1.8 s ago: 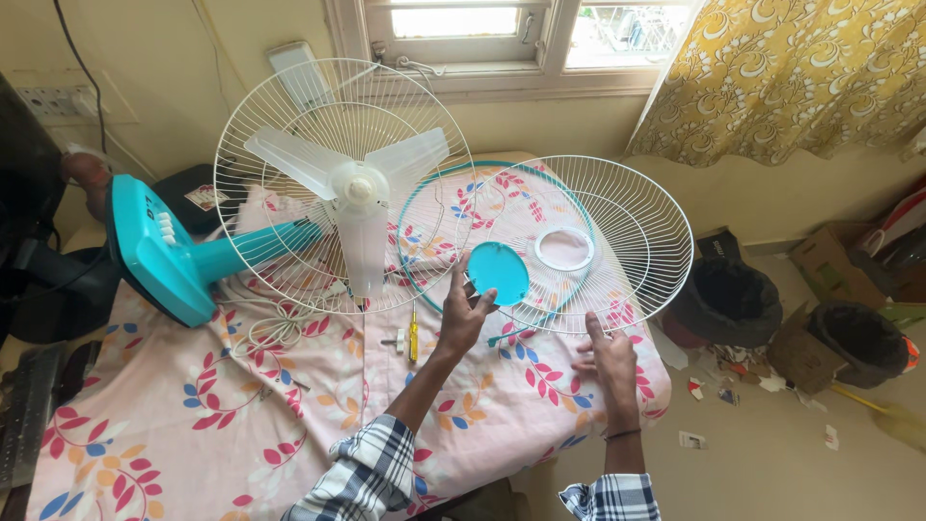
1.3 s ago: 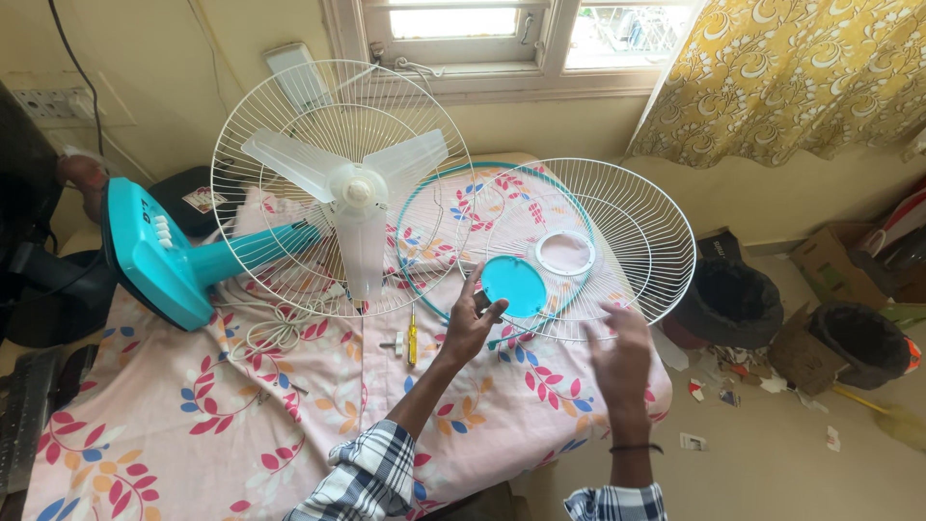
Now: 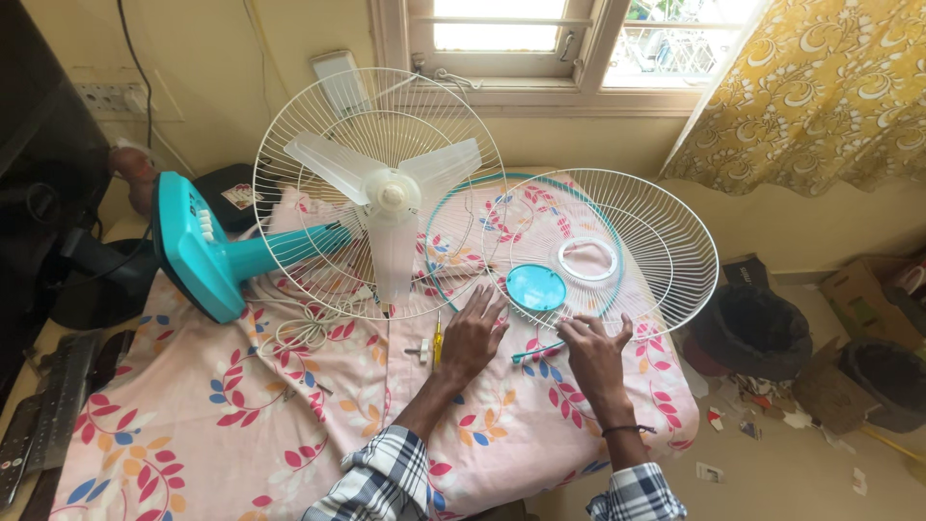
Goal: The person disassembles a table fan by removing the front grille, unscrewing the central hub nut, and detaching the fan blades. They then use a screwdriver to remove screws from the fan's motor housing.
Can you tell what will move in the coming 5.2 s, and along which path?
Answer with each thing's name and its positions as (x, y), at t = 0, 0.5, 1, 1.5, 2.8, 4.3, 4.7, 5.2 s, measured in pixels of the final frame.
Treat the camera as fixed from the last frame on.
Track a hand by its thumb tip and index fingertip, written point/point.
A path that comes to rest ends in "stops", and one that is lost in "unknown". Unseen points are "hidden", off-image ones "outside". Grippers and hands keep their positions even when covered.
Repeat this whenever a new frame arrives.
white wire front grille: (589, 258) (559, 243) (529, 247) (521, 231) stops
teal table fan body with rear grille: (287, 247) (281, 253) (276, 247) (263, 252) (276, 241) (269, 250) (259, 258) (256, 287)
left hand: (505, 327)/(505, 300) (429, 314)/(421, 306) (414, 295)/(414, 284) (419, 321)/(420, 307) (310, 301)/(282, 288) (295, 262)/(320, 256) (232, 311)/(311, 281) (300, 344)/(297, 315)
right hand: (567, 335)/(557, 326) (548, 312)/(540, 306) (524, 321)/(517, 317) (474, 322)/(480, 318) (441, 294)/(446, 274) (446, 296)/(464, 246) (444, 312)/(466, 259) (449, 365)/(473, 305)

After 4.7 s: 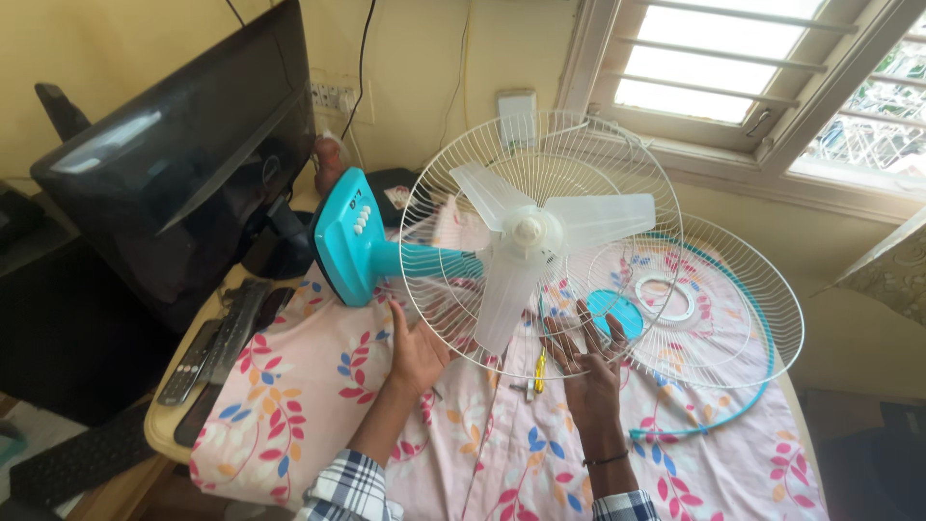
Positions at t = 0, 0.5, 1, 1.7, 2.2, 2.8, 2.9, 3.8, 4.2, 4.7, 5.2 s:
teal table fan body with rear grille: (424, 260) (415, 283) (418, 291) stops
translucent three-blade propeller: (528, 236) (528, 236) (528, 236) (522, 299) (514, 295) (529, 297) (529, 296) (525, 291) (530, 296) stops
cream plastic hub nut: (530, 230) (530, 230) (530, 230) (530, 230) (530, 230) (530, 230) (530, 230) (530, 305) (533, 306) stops
left hand: (389, 300)/(455, 291) (433, 346)/(435, 319) (434, 352)/(428, 335) (488, 314)/(457, 279) (496, 295)/(483, 280) (511, 309)/(490, 292) (511, 311)/(488, 291) (507, 310)/(484, 283) (500, 310)/(456, 277) (546, 322)/(532, 298) (551, 307)/(524, 307)
right hand: (577, 359)/(610, 312) (572, 413)/(607, 361) (571, 412)/(597, 365) (567, 376)/(586, 358) (516, 340)/(532, 308) (546, 334)/(552, 310) (548, 327)/(555, 308) (517, 311)/(536, 309) (573, 317)/(591, 308) (543, 345)/(552, 362) (557, 342)/(560, 356)

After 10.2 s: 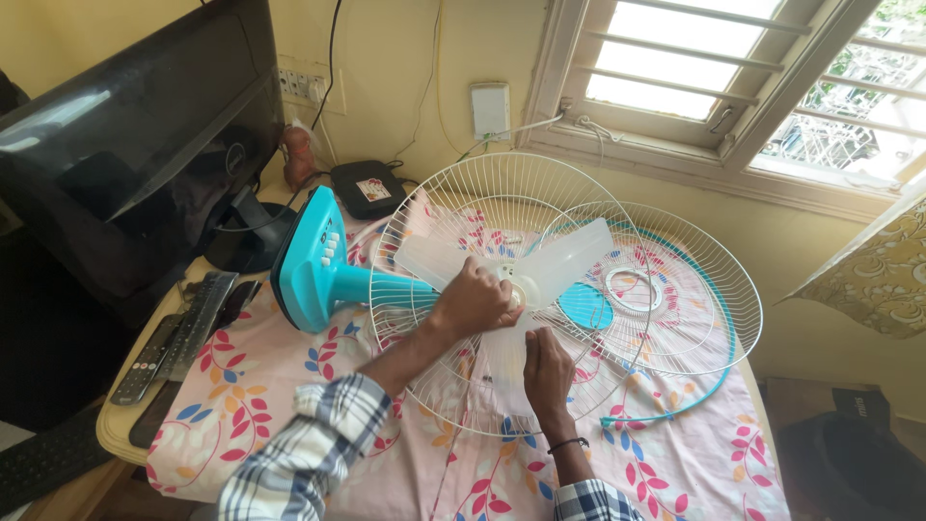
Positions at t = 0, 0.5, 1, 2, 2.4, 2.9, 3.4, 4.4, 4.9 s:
left hand: (524, 308)/(491, 295) (528, 297)/(496, 305) (518, 318)/(506, 293) (529, 309)/(513, 290) (514, 317)/(524, 299) (530, 313)/(509, 291) (517, 317)/(521, 294) (516, 324)/(502, 291) (478, 315)/(433, 300)

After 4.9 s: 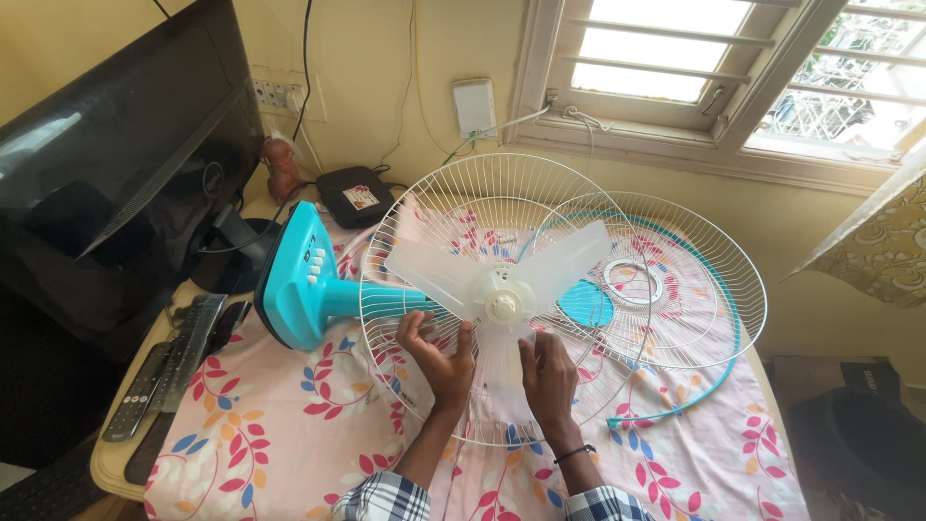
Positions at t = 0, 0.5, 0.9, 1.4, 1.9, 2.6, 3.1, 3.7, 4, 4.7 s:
left hand: (469, 325)/(421, 313) (494, 336)/(472, 321) stops
right hand: (522, 340)/(535, 343) (514, 330)/(525, 308) (496, 320)/(497, 295) (507, 322)/(516, 301) (503, 333)/(496, 312) (503, 336)/(485, 299) (509, 321)/(503, 298) (510, 330)/(491, 298) (496, 323)/(498, 302) (503, 335)/(479, 305)

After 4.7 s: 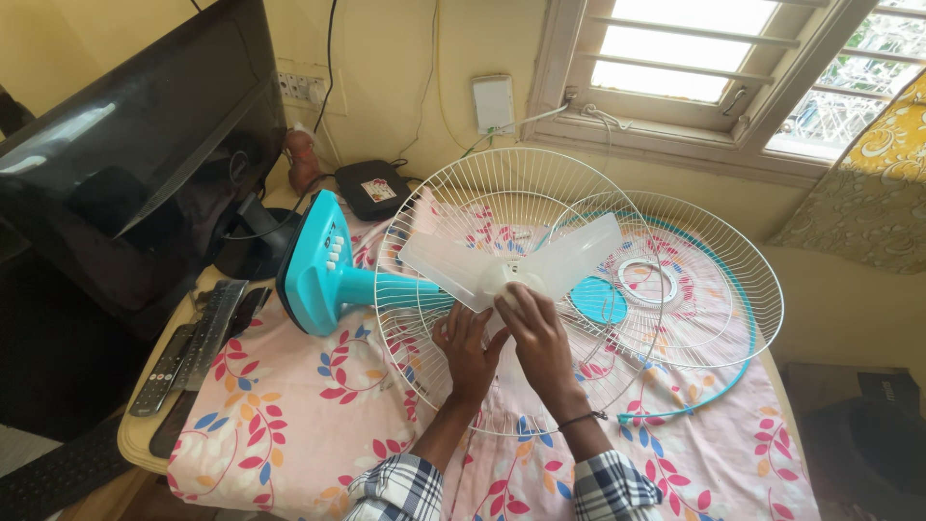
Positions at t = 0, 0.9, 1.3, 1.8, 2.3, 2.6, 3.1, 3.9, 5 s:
right hand: (520, 326)/(499, 295) (522, 326)/(514, 292) (526, 325)/(504, 290) (513, 313)/(527, 292) (526, 335)/(494, 297) (519, 320)/(506, 291) (505, 316)/(525, 281) (503, 311)/(508, 285) (506, 317)/(517, 297)

